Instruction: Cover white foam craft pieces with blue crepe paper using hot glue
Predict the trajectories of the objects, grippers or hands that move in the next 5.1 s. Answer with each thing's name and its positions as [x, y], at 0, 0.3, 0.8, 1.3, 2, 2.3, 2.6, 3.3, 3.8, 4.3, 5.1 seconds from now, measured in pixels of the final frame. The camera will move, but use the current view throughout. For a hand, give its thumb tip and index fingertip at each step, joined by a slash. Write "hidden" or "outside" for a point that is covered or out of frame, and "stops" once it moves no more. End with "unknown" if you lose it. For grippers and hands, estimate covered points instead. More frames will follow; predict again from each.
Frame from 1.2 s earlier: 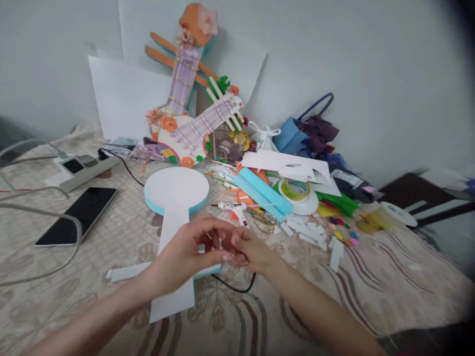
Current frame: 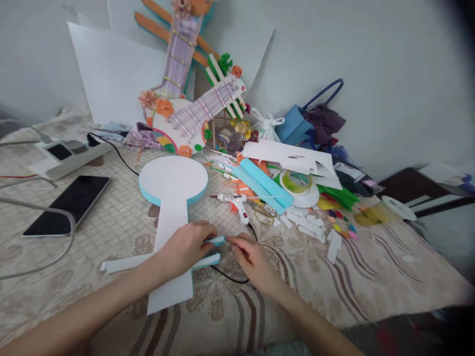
white hot glue gun: [237, 203] [237, 203] [237, 203] [238, 201] [275, 208] [274, 230] [267, 233] [274, 227] [282, 223] [294, 229] [289, 219]
white foam guitar shape with blue edging: [173, 212] [171, 209] [172, 208] [174, 206] [169, 200] stops
left hand: [209, 243]/[215, 243] [206, 238]/[212, 240] [207, 235]/[212, 237] [206, 239]/[211, 238] [203, 239]/[206, 242] [205, 230]/[206, 232] [208, 230]/[210, 228] [207, 230]/[208, 230] [225, 216]/[227, 209] [222, 183]/[220, 191] [245, 209]/[239, 215]
right hand: [233, 246]/[221, 241] [228, 246]/[215, 237] [227, 244]/[214, 240] [236, 211]/[243, 212] [269, 223]/[268, 224] [269, 247]/[275, 259] [261, 253]/[267, 263] [267, 242]/[272, 251] [273, 238]/[279, 256] [281, 245]/[285, 260] [279, 233]/[277, 246]

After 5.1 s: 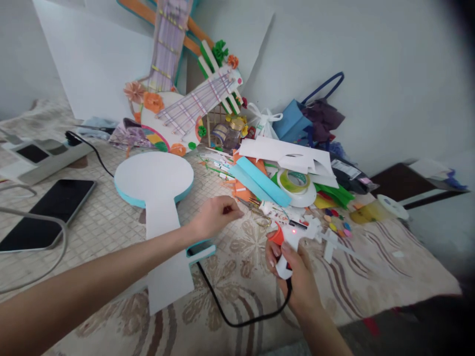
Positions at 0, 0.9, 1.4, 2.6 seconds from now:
white hot glue gun: [290, 228] [282, 222] [275, 229] [287, 227]
left hand: [243, 214]/[237, 221] [220, 204]/[218, 215] [244, 217]/[245, 223] [223, 203]/[221, 213]
right hand: [279, 242]/[277, 255] [269, 233]/[266, 245] [261, 241]/[258, 252] [277, 237]/[275, 249]

